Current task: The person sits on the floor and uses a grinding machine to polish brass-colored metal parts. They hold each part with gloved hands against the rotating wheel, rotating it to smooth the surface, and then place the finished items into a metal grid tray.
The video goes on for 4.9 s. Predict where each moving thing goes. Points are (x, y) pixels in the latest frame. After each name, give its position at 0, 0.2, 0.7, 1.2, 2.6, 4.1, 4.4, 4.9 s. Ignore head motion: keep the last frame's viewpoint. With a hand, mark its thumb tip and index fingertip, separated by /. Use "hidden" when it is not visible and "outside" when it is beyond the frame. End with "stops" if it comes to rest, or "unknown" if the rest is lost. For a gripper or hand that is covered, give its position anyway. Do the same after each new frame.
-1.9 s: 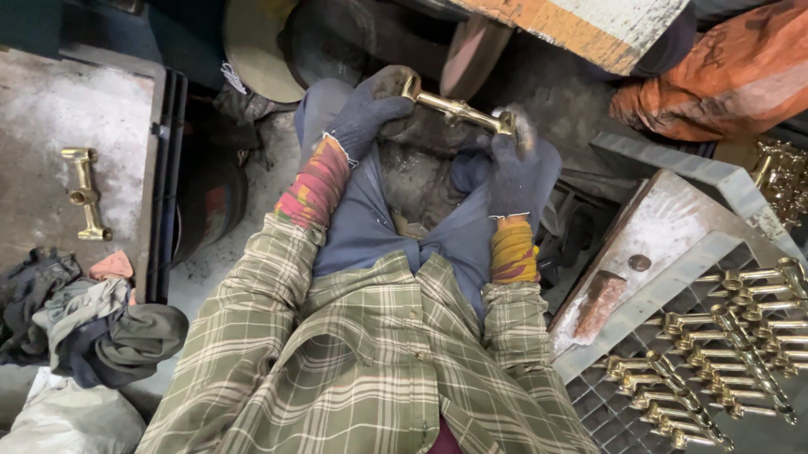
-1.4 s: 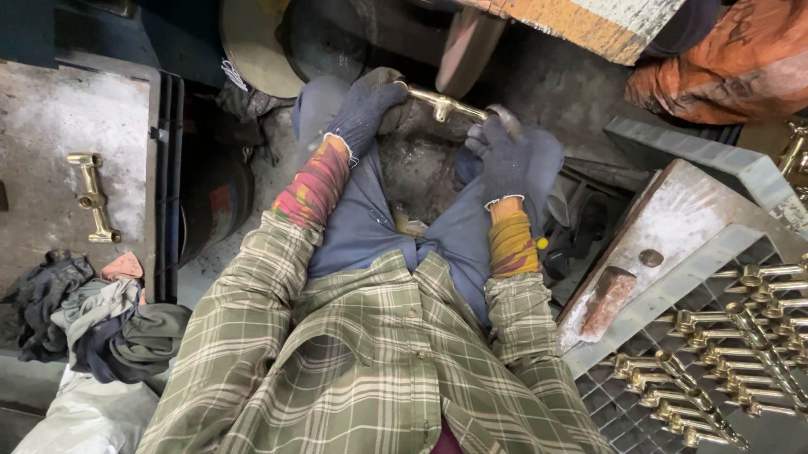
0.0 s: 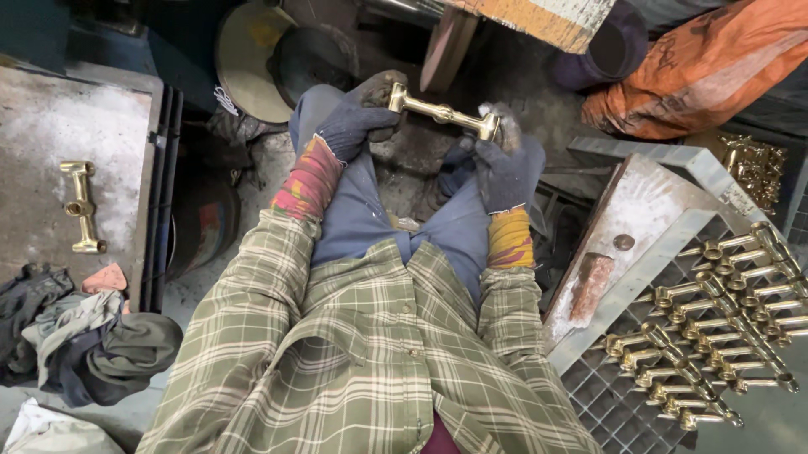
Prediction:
brass H-shaped faucet body: (443, 113) (446, 111) (445, 110) (437, 110) (442, 114) (436, 122) (418, 117) (414, 108)
left hand: (396, 115)/(406, 79) (398, 112)/(406, 77) (404, 101)/(408, 92) (400, 91)/(406, 100) (402, 92)/(405, 87) (393, 97)/(396, 96) (377, 80)/(381, 97) (371, 81)/(376, 95)
right hand: (482, 141)/(494, 107) (485, 140)/(495, 105) (488, 128)/(489, 111) (479, 122)/(477, 117) (488, 126)/(482, 129) (489, 107)/(467, 136) (468, 108)/(449, 134) (459, 106)/(446, 114)

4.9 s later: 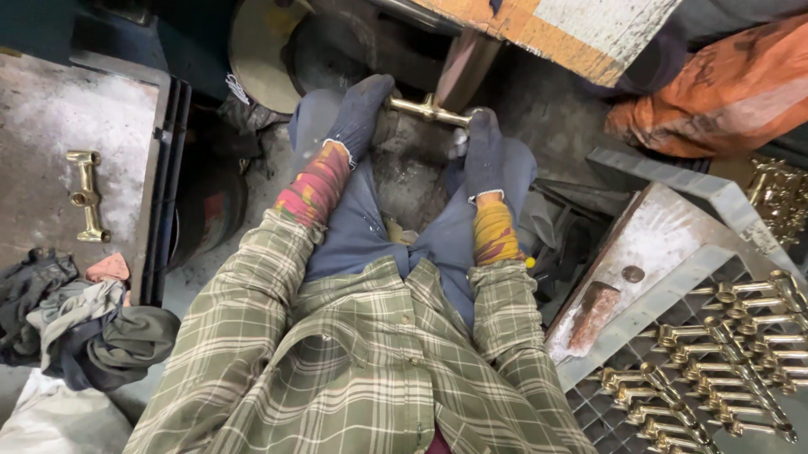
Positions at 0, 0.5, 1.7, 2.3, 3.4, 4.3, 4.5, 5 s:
brass H-shaped faucet body: (429, 111) (436, 113) (429, 132) (465, 114) (583, 200) outside (680, 443) (670, 411)
left hand: (386, 81)/(390, 95) (398, 86)/(402, 87) (426, 178)/(424, 171) (465, 161)/(462, 143) (406, 148)/(418, 135) (403, 127)/(411, 116) stops
right hand: (476, 112)/(463, 119) (492, 100)/(467, 123) (458, 81)/(449, 93) (495, 66)/(489, 61) (587, 213)/(633, 200) outside outside (701, 416)/(706, 424)

